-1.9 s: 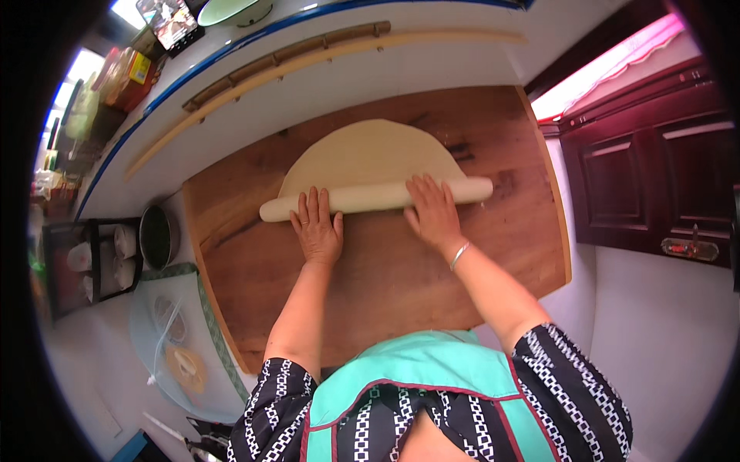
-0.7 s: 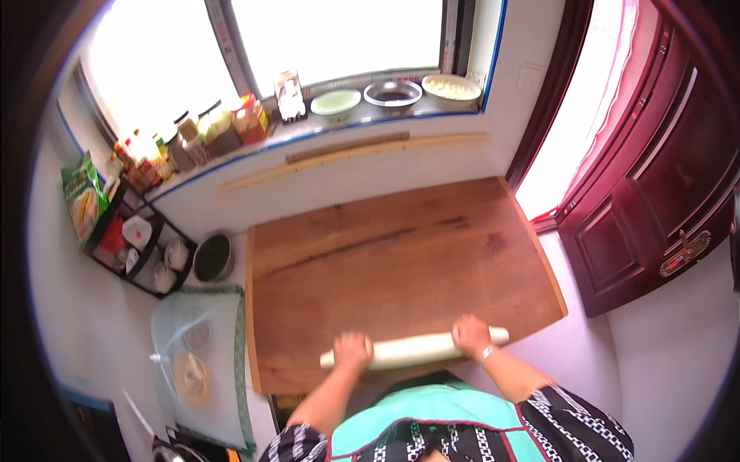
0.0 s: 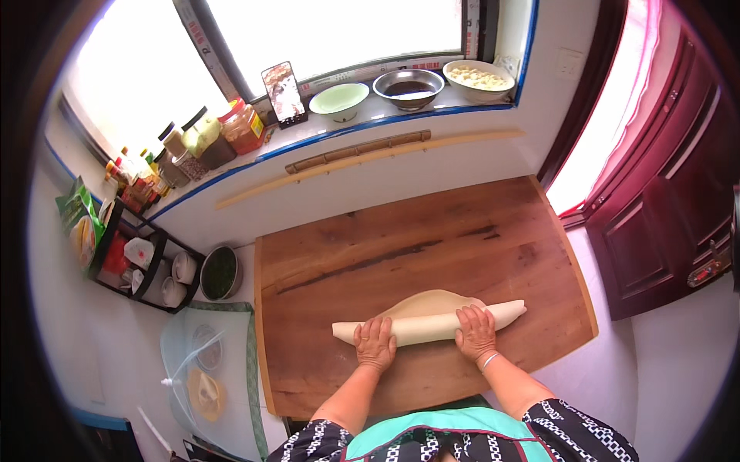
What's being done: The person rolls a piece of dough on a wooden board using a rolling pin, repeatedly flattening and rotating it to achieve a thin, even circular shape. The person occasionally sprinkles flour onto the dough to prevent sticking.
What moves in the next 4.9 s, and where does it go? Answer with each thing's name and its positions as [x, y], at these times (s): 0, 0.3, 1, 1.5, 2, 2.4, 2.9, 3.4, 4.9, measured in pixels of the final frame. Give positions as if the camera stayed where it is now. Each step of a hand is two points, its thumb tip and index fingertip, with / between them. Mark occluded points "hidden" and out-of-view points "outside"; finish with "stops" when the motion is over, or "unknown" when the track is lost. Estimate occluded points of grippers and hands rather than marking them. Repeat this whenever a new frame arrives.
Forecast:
pale dough sheet: [427, 321] [421, 284] [413, 231] [435, 363] [430, 315] [424, 276] [419, 250] [421, 263] [431, 276]
wooden rolling pin: [427, 327] [421, 284] [413, 233] [435, 365] [430, 315] [424, 279] [419, 250] [421, 263] [432, 282]
left hand: [394, 336]/[389, 319] [386, 284]/[381, 280] [385, 224]/[378, 233] [402, 345]/[395, 349] [410, 303]/[404, 302] [373, 271]/[367, 277] [379, 248]/[375, 244] [376, 250]/[372, 257] [387, 277]/[383, 273]
right hand: [458, 331]/[458, 313] [454, 274]/[456, 271] [440, 217]/[445, 222] [463, 341]/[469, 342] [456, 316]/[455, 308] [467, 275]/[470, 278] [458, 235]/[457, 231] [458, 237]/[461, 245] [472, 270]/[472, 266]

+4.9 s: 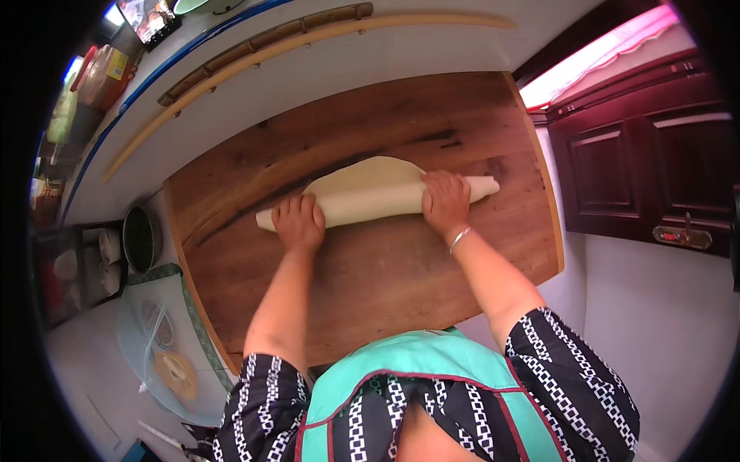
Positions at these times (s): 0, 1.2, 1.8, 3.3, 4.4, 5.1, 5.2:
pale dough sheet: [372, 195] [404, 288] [417, 263] [399, 196] [399, 197] [395, 194] [396, 202]
wooden rolling pin: [375, 202] [404, 288] [417, 263] [346, 254] [404, 236] [416, 256] [418, 265]
left hand: [316, 200]/[311, 196] [357, 245]/[348, 246] [367, 253]/[368, 233] [363, 211]/[360, 184] [429, 269]/[426, 262] [423, 272]/[404, 242] [419, 281]/[406, 252]
right hand: [426, 186]/[425, 180] [471, 267]/[470, 272] [463, 271]/[469, 257] [383, 306]/[383, 282] [455, 212]/[440, 206] [418, 257]/[412, 234] [425, 274]/[418, 250]

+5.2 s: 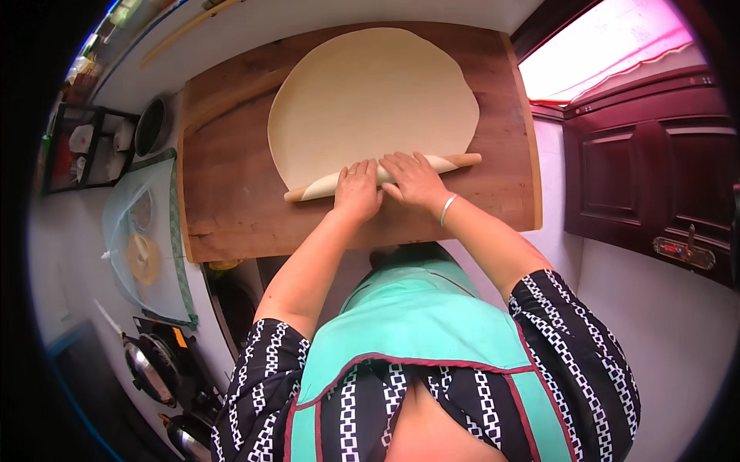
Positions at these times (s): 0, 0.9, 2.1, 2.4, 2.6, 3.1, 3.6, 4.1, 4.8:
pale dough sheet: [373, 109] [363, 66] [360, 181] [364, 148] [360, 133] [363, 82] [364, 44] [364, 221] [361, 154]
wooden rolling pin: [383, 174] [364, 88] [360, 181] [364, 148] [360, 137] [363, 82] [364, 44] [364, 221] [361, 154]
left hand: [381, 192]/[374, 159] [345, 78]/[340, 73] [327, 168]/[323, 160] [337, 124]/[331, 127] [322, 138]/[320, 124] [317, 77]/[312, 79] [311, 34]/[306, 41] [305, 203]/[302, 207] [343, 132]/[338, 129]
right hand: [387, 184]/[385, 159] [368, 72]/[373, 61] [401, 175]/[402, 170] [395, 128]/[399, 133] [398, 141]/[398, 126] [409, 73]/[410, 71] [414, 26]/[419, 33] [420, 204]/[423, 210] [384, 127]/[385, 121]

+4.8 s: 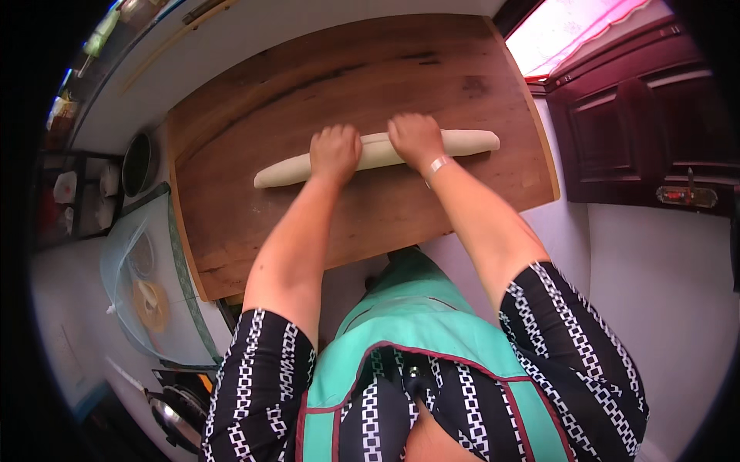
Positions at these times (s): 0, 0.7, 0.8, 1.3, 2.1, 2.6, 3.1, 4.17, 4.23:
pale dough sheet: [376, 151] [361, 74] [357, 61] [362, 85] [395, 198] [385, 126] [381, 81] [398, 72] [393, 77]
wooden rolling pin: [376, 151] [361, 74] [357, 65] [362, 85] [395, 198] [385, 126] [381, 81] [371, 91] [361, 94]
left hand: [354, 131]/[348, 129] [294, 84]/[291, 88] [293, 58]/[291, 61] [302, 78]/[296, 89] [383, 188]/[377, 187] [320, 142]/[316, 145] [316, 89]/[311, 86] [337, 53]/[342, 47] [345, 56]/[350, 52]
right hand: [395, 121]/[395, 114] [412, 56]/[414, 57] [405, 40]/[409, 42] [414, 55]/[421, 64] [411, 184]/[415, 186] [442, 136]/[443, 136] [444, 67]/[443, 67] [421, 137]/[428, 109] [401, 152]/[408, 119]

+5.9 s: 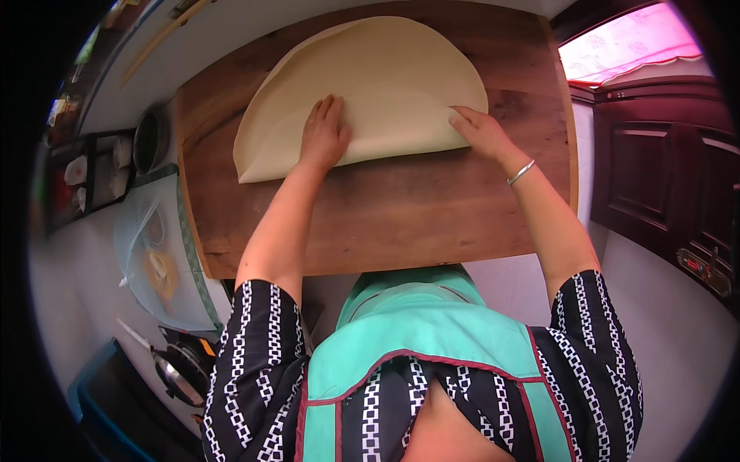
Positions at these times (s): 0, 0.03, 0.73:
pale dough sheet: [364, 98] [361, 100] [360, 116]
left hand: [348, 120]/[345, 102] [345, 123]/[338, 101] [365, 186]/[361, 160]
right hand: [453, 122]/[449, 110] [455, 123]/[454, 108] [374, 185]/[372, 156]

